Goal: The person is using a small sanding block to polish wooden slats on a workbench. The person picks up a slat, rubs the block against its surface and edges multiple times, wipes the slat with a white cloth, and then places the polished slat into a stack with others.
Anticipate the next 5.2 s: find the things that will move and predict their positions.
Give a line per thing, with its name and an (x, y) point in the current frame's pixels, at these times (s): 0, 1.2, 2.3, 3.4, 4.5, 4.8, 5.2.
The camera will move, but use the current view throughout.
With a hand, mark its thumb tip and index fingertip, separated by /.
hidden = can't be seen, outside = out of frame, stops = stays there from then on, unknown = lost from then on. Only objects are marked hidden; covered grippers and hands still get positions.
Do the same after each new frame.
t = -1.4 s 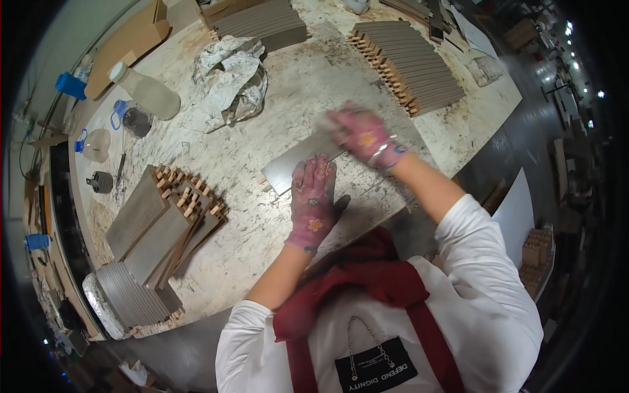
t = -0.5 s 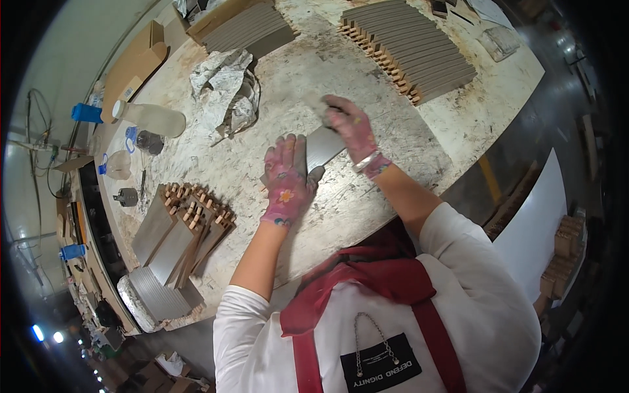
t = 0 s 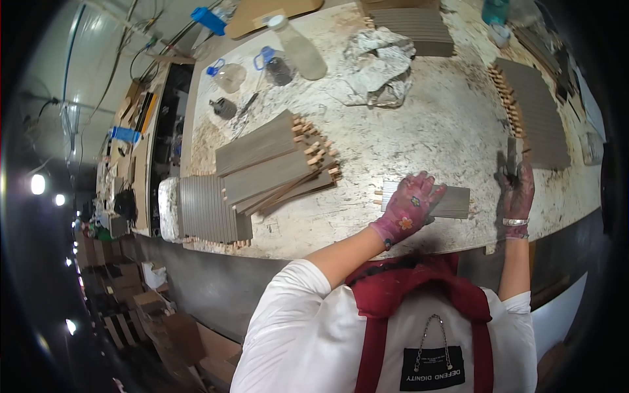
small grey sanding block: (512, 157) (464, 152) (443, 111) (444, 112) (486, 206) (490, 189) (497, 201)
grey wooden slat with dowels: (426, 200) (268, 155) stops
grey wooden slat with dowels: hidden hidden hidden hidden (437, 130) (456, 137) (436, 155)
left hand: (429, 212)/(443, 185) (274, 183)/(260, 137) (405, 18)/(404, 15) (461, 98)/(451, 61) (412, 148)/(407, 126) (439, 169)/(437, 128) (410, 176)/(419, 149)
right hand: (525, 167)/(520, 153) (475, 159)/(473, 145) (452, 120)/(441, 109) (456, 125)/(445, 112) (491, 213)/(487, 205) (494, 195)/(489, 184) (497, 212)/(498, 193)

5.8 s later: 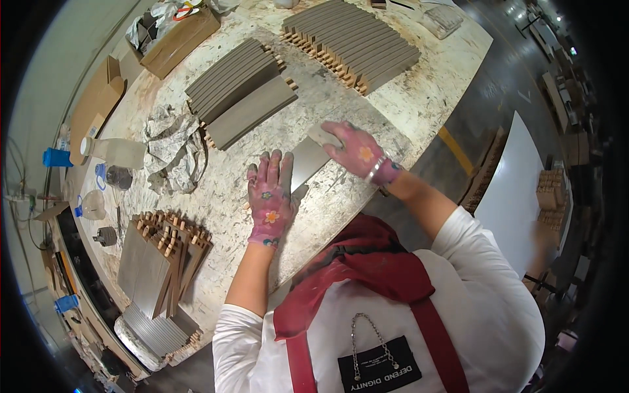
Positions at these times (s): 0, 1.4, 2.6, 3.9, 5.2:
small grey sanding block: (323, 137) (337, 117) (329, 153) (286, 206) (301, 115)
grey wooden slat with dowels: (293, 171) (288, 173) (282, 174) (277, 179) (269, 191)
left hand: (303, 187)/(288, 157) (316, 221)/(297, 190) (286, 194)/(272, 167) (274, 165)/(273, 147) (277, 238)/(243, 219)
right hand: (328, 151)/(328, 129) (338, 127)/(331, 110) (336, 161)/(329, 141) (304, 198)/(288, 202) (305, 119)/(303, 102)

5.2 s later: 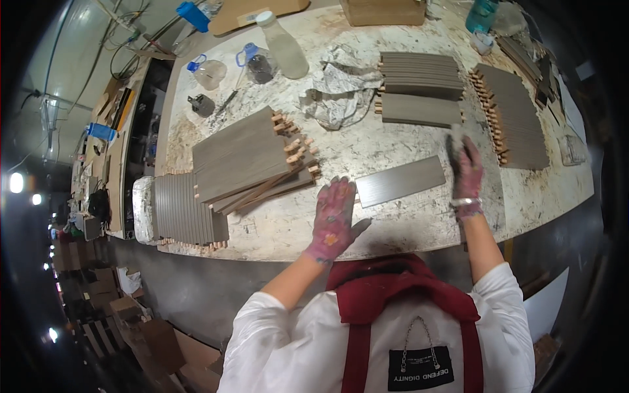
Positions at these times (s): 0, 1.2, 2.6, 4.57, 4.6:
small grey sanding block: (455, 144) (484, 158) (445, 166) (470, 191) (470, 191)
grey wooden slat with dowels: (400, 181) (228, 141) stops
grey wooden slat with dowels: (421, 109) (422, 109) (402, 188) (407, 188) (408, 188)
left hand: (371, 220)/(359, 184) (403, 135)/(404, 103) (427, 199)/(429, 175) (393, 213)/(398, 178) (394, 213)/(398, 178)
right hand: (458, 150)/(460, 136) (493, 168)/(489, 155) (449, 178)/(451, 159) (469, 203)/(478, 188) (463, 205)/(472, 189)

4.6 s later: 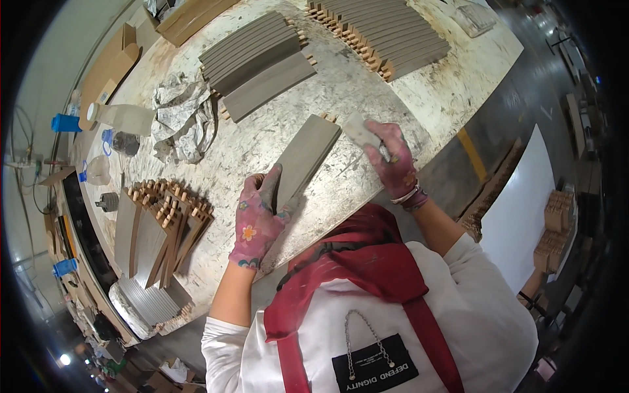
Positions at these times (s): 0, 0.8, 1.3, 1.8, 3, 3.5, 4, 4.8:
small grey sanding block: (360, 132) (363, 126) (350, 112) (329, 113) (326, 100) (310, 122) (275, 190) (257, 199)
grey wooden slat with dowels: (300, 164) (294, 164) (277, 152) (289, 168) (266, 140) (277, 151) (279, 154) (294, 158)
left hand: (292, 201)/(276, 166) (294, 200)/(275, 164) (261, 171)/(255, 154) (321, 196)/(303, 164) (262, 158)/(247, 131) (282, 172)/(270, 143) (268, 149)/(272, 128) (333, 166)/(321, 141)
right hand: (359, 151)/(361, 129) (368, 138)/(368, 116) (357, 117)/(355, 101) (342, 113)/(336, 101) (333, 97)/(331, 89) (318, 131)/(317, 113) (285, 185)/(272, 182) (276, 191)/(253, 191)

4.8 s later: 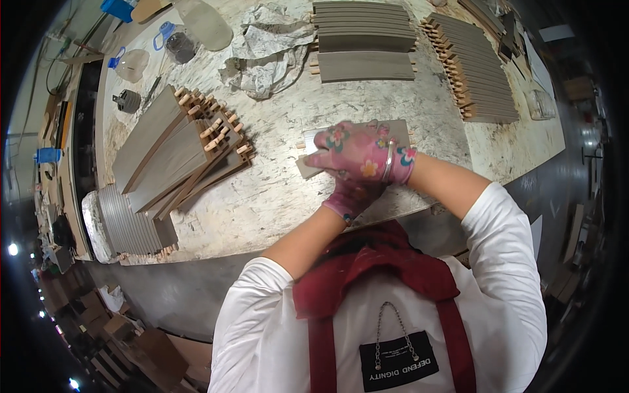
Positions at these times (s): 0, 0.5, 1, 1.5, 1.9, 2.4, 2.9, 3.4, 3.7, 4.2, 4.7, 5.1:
small grey sanding block: (311, 165) (355, 96) (445, 96) (428, 117) (442, 127) (413, 125) (324, 158) (319, 126) (426, 105) (443, 121) (400, 99) (399, 140)
grey wooden slat with dowels: (356, 142) (328, 143) (281, 175) (164, 167) stops
grey wooden slat with dowels: (366, 66) (366, 66) (366, 66) (366, 66) (373, 96) (373, 130) (363, 133) (366, 132) (368, 129) (351, 135) (346, 121) (349, 121)
left hand: (390, 168)/(389, 140) (325, 173)/(301, 135) (278, 207)/(255, 151) (310, 140)/(310, 104) (369, 114)/(363, 75) (370, 151)/(364, 111) (392, 177)/(384, 148) (370, 184)/(369, 154) (362, 182)/(362, 146) (341, 162)/(338, 123) (344, 141)/(345, 103) (347, 137)/(346, 107)
right hand: (333, 167)/(310, 156) (363, 110)/(365, 90) (453, 105)/(450, 88) (440, 123)/(437, 110) (448, 133)/(448, 118) (415, 137)/(420, 121) (346, 158)/(329, 147) (333, 138)/(325, 119) (428, 114)/(428, 100) (451, 134)/(449, 120) (404, 106)/(404, 92) (403, 147)/(404, 130)

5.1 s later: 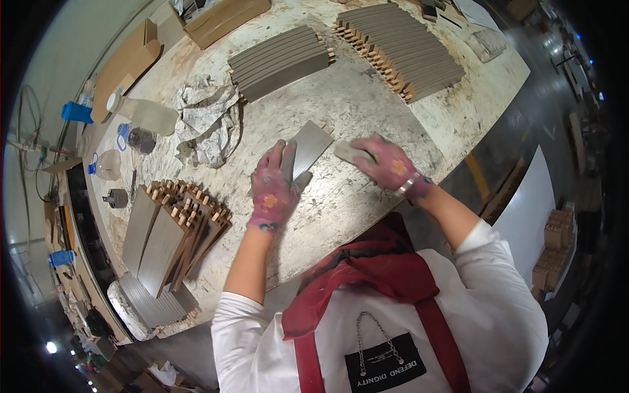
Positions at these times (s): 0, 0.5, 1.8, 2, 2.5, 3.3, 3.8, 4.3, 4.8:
small grey sanding block: (350, 153) (283, 201) (261, 154) (310, 115) (362, 128) (344, 142) (346, 132) (350, 133) (345, 134)
grey wooden slat with dowels: (299, 155) (296, 158) (299, 171) (300, 171) (317, 202) (319, 205) (325, 197) (325, 199) (317, 199)
left hand: (303, 170)/(292, 144) (289, 154)/(293, 135) (293, 194)/(263, 170) (285, 195)/(263, 168) (307, 243)/(304, 223) (292, 222)/(283, 199) (327, 198)/(321, 170) (318, 208)/(313, 173) (338, 189)/(331, 154)
right hand: (355, 159)/(352, 142) (296, 200)/(284, 196) (279, 160)/(275, 139) (312, 125)/(314, 110) (375, 131)/(367, 119) (357, 142)/(350, 126) (360, 137)/(352, 127) stops

